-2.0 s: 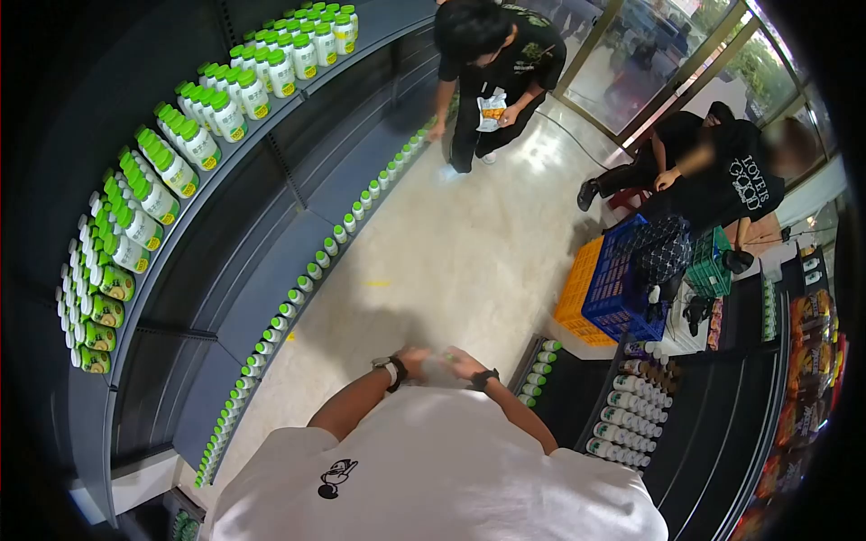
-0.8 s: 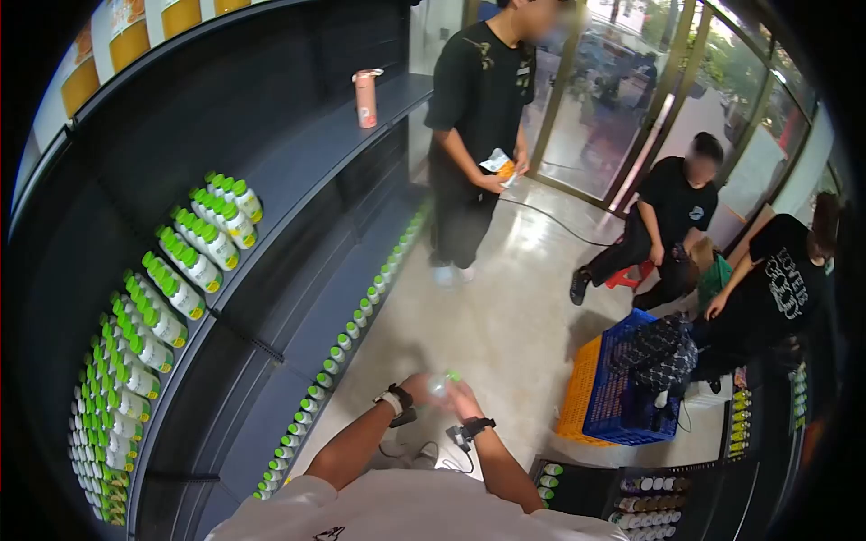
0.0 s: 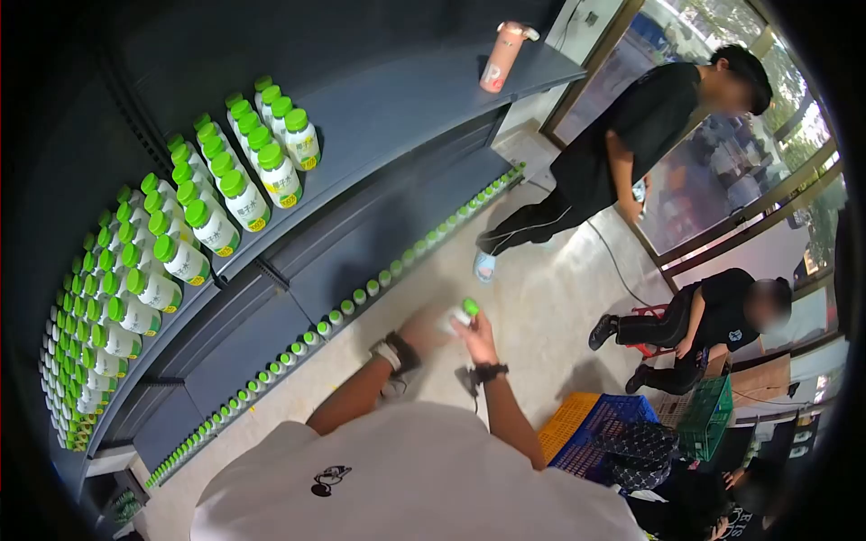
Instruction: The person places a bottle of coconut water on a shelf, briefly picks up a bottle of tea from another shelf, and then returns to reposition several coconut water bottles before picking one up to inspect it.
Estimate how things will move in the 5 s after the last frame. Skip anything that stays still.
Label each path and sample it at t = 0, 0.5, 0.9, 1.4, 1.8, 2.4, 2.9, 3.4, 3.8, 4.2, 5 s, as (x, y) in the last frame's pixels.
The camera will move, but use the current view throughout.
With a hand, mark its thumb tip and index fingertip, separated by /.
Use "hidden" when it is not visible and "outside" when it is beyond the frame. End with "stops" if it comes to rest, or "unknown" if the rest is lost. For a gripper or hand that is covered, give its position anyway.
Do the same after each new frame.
white coconut water bottle with green cap: (460, 318) (422, 187) (378, 106) (309, 86) (294, 86) (297, 86) (297, 86) (297, 86) hidden hidden hidden
left hand: (451, 335)/(446, 306) (425, 216)/(411, 187) (388, 139)/(366, 116) (374, 135)/(360, 125) (372, 131)/(360, 122) (374, 132)/(363, 124) (376, 170)/(376, 168) (330, 393)/(328, 390) (345, 420)/(346, 420) (351, 444)/(353, 444) (386, 437)/(387, 436)
right hand: (455, 322)/(462, 304) (423, 202)/(425, 173) (376, 123)/(377, 95) (307, 98)/(310, 82) (293, 97)/(299, 81) (401, 88)/(401, 90) (462, 245)/(453, 243) (454, 266)/(455, 265) (367, 345)/(361, 345) (338, 386)/(334, 390) (338, 420)/(337, 417)

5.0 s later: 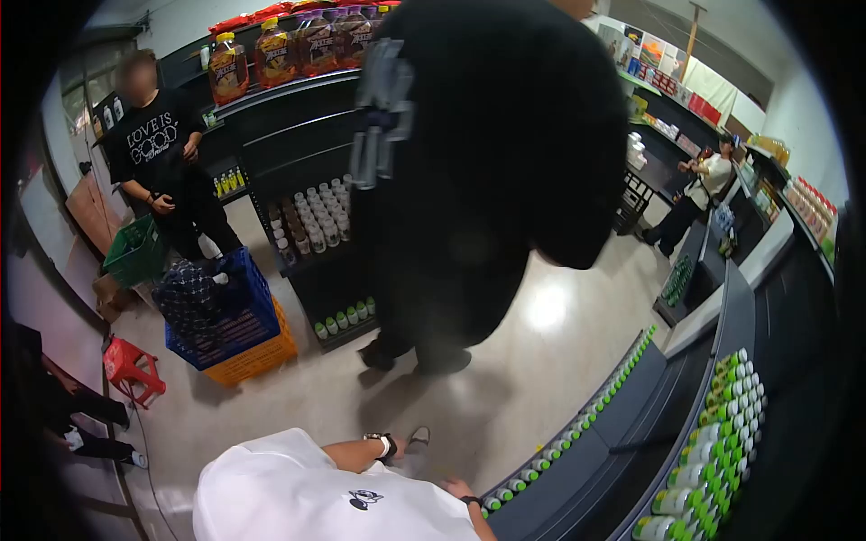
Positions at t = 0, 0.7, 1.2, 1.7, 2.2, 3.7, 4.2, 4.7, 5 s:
white coconut water bottle with green cap: hidden hidden hidden hidden hidden (542, 48) (580, 116) (554, 220) (539, 239)
left hand: (399, 457)/(398, 455) (390, 401)/(388, 401) (457, 356)/(451, 358) (543, 285)/(540, 287) (513, 227)/(512, 231) (572, 89)/(569, 86) (586, 123)/(571, 115) (560, 222)/(550, 227) (548, 239)/(538, 247)
right hand: (441, 482)/(442, 482) (492, 407)/(490, 408) (551, 354)/(549, 354) (557, 329)/(553, 332) (572, 258)/(570, 261) (545, 40)/(543, 34) (583, 114)/(578, 109) (554, 216)/(549, 219) (540, 234)/(536, 238)

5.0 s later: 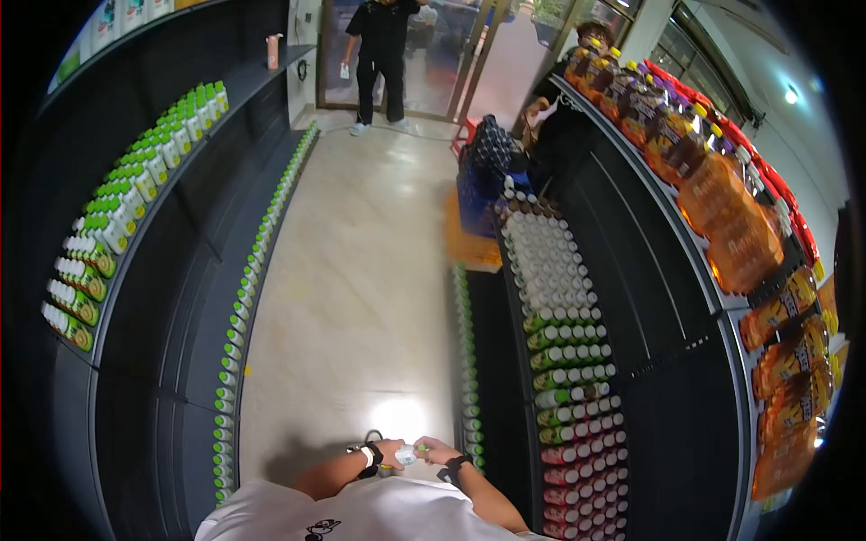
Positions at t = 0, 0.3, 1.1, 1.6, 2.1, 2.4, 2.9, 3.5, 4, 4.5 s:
white coconut water bottle with green cap: (410, 453) (385, 433) (379, 352) (393, 317) (389, 281) (377, 246) (370, 231) (386, 197) (382, 193) (345, 145)
left hand: (402, 470)/(403, 451) (382, 445)/(379, 433) (379, 362)/(379, 366) (389, 329)/(387, 329) (384, 298)/(385, 298) (376, 260)/(377, 260) (370, 243)/(369, 241) (389, 202)/(383, 202) (382, 201)/(377, 201) (349, 148)/(339, 149)
right hand: (413, 453)/(414, 449) (388, 433)/(389, 431) (385, 346)/(383, 348) (399, 309)/(396, 309) (395, 266)/(391, 271) (380, 231)/(379, 237) (371, 216)/(370, 222) (389, 191)/(385, 195) (385, 183)/(382, 188) (348, 140)/(343, 141)

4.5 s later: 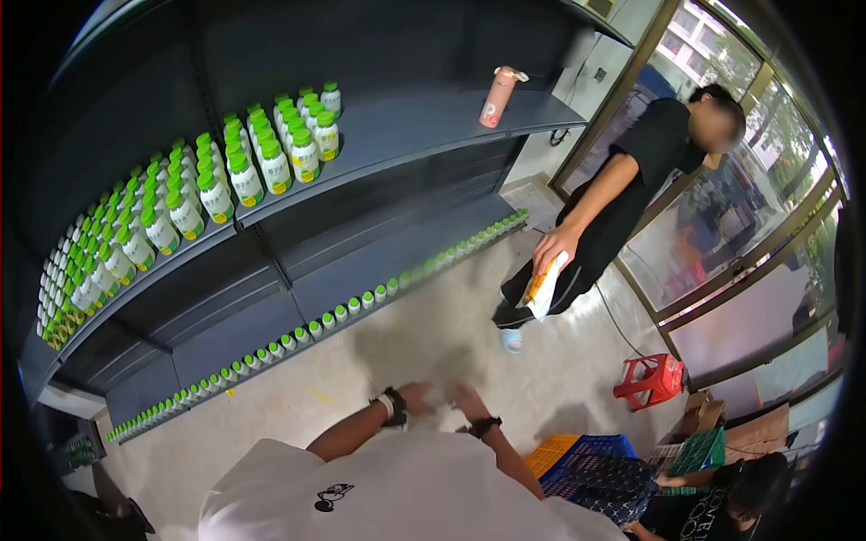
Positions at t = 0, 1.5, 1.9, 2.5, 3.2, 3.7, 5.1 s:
white coconut water bottle with green cap: (441, 396) (457, 141) (406, 131) (350, 110) (337, 108) (337, 106) hidden
left hand: (435, 414)/(432, 389) (467, 154)/(458, 138) (417, 144)/(401, 125) (373, 132)/(359, 116) (371, 139)/(361, 121) (375, 139)/(363, 120) (437, 274)/(436, 276)
right hand: (449, 396)/(447, 385) (458, 162)/(460, 148) (415, 145)/(414, 128) (355, 121)/(356, 108) (340, 119)/(342, 105) (341, 118)/(342, 104) (489, 350)/(489, 354)

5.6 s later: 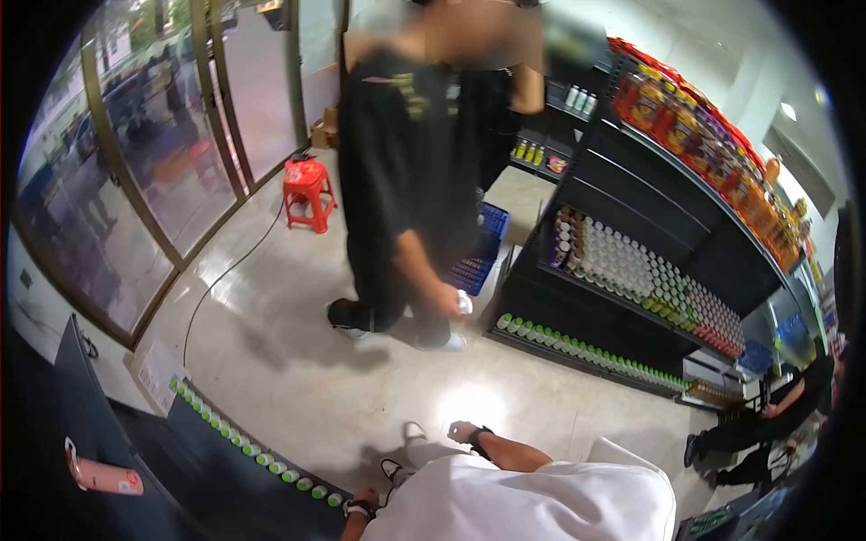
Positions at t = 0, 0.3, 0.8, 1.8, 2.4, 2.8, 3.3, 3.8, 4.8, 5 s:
left hand: (375, 491)/(374, 490) (366, 484)/(361, 485) (507, 437)/(506, 435) (605, 413)/(601, 412) (616, 396)/(609, 398) (628, 392)/(623, 392) (668, 389)/(664, 390) (675, 385)/(671, 386) (805, 295)/(805, 290) (810, 278)/(810, 272)
right hand: (445, 437)/(449, 434) (480, 447)/(482, 447) (574, 464)/(570, 467) (617, 482)/(612, 487) (657, 459)/(653, 461) (666, 448)/(663, 450) (692, 436)/(689, 437) (686, 431)/(682, 435) (803, 298)/(804, 293) (807, 270)/(805, 266)

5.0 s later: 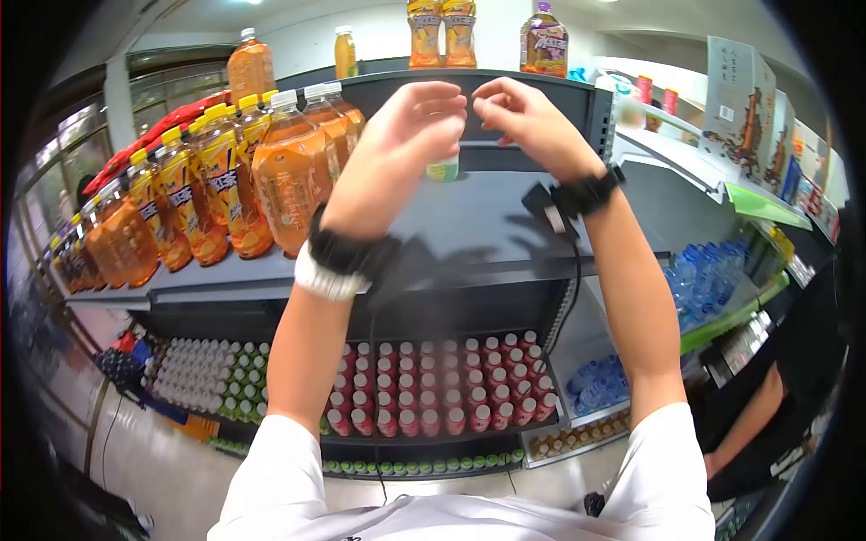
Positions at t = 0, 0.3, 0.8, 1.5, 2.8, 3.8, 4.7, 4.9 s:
white coconut water bottle with green cap: (442, 162) (442, 162) (446, 142) (512, 494) outside outside outside outside
left hand: (450, 124)/(451, 101) (442, 148)/(441, 148) (462, 146)/(451, 144) (511, 522)/(482, 465) outside outside outside outside
right hand: (477, 112)/(476, 107) (453, 114)/(460, 109) (433, 123)/(446, 107) outside/(541, 496) outside outside outside outside

